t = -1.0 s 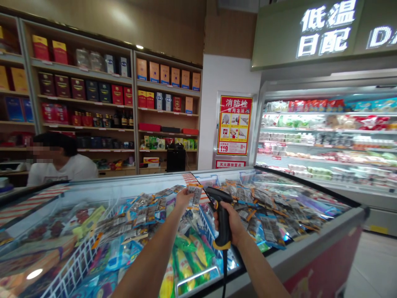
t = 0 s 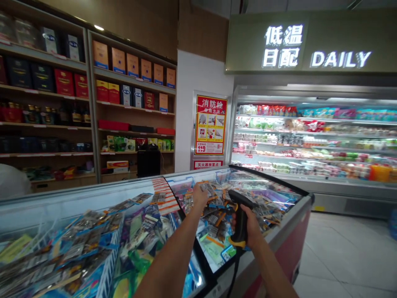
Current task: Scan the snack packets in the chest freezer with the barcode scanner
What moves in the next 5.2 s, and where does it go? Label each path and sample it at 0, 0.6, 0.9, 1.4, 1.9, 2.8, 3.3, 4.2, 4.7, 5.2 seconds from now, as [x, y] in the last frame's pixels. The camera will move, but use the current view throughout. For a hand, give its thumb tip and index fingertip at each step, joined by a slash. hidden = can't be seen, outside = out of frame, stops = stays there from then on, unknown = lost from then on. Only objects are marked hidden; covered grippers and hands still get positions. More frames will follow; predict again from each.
black and yellow barcode scanner: [241, 215] [191, 231] [178, 237] [174, 238] [179, 233] [192, 230] [197, 232] [210, 222] [226, 220] [207, 232]
blue-edged snack packet: hidden hidden [97, 245] [125, 210] [140, 206] [161, 201] [164, 202] [170, 202] hidden hidden
right hand: [239, 205]/[235, 210] [190, 216]/[188, 224] [176, 221]/[173, 231] [172, 220]/[169, 232] [178, 216]/[174, 229] [191, 214]/[186, 222] [194, 216]/[188, 222] [208, 210]/[204, 215] [224, 209]/[220, 213] [205, 218]/[202, 225]

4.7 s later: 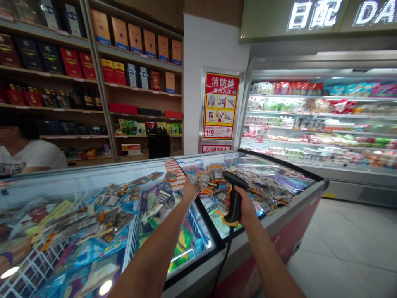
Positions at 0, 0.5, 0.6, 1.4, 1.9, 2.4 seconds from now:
black and yellow barcode scanner: [234, 196] [217, 204] [204, 208] [189, 215] [190, 211] [191, 210]
right hand: [233, 186]/[229, 189] [215, 193]/[212, 199] [203, 197]/[200, 204] [186, 202]/[183, 208] [189, 198]/[186, 206] [189, 198]/[186, 204]

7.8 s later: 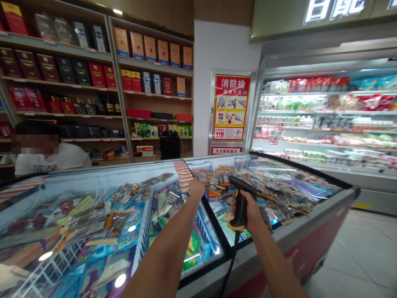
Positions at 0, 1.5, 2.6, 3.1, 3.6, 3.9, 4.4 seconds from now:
black and yellow barcode scanner: [241, 202] [191, 218] [196, 219] [211, 212] [240, 206] [237, 206] [206, 211]
orange-edged snack packet: hidden hidden [169, 182] [174, 177] [192, 178] [202, 179] hidden
right hand: [238, 191]/[235, 195] [189, 208]/[188, 212] [195, 204]/[192, 211] [211, 198]/[207, 205] [240, 193]/[236, 199] [236, 193]/[233, 198] [207, 199]/[203, 206]

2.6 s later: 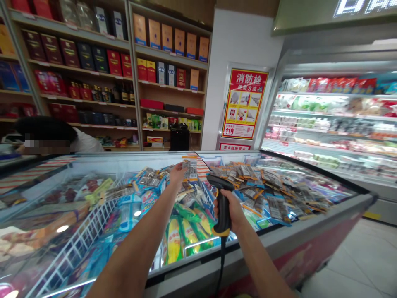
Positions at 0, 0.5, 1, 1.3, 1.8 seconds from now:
black and yellow barcode scanner: [222, 203] [236, 198] [263, 195] [260, 195] [232, 196]
orange-edged snack packet: [190, 169] [193, 165] [210, 168] [219, 170] hidden
right hand: [221, 189]/[217, 195] [236, 185]/[232, 192] [263, 184]/[260, 189] [260, 184]/[255, 188] [232, 186]/[229, 191]

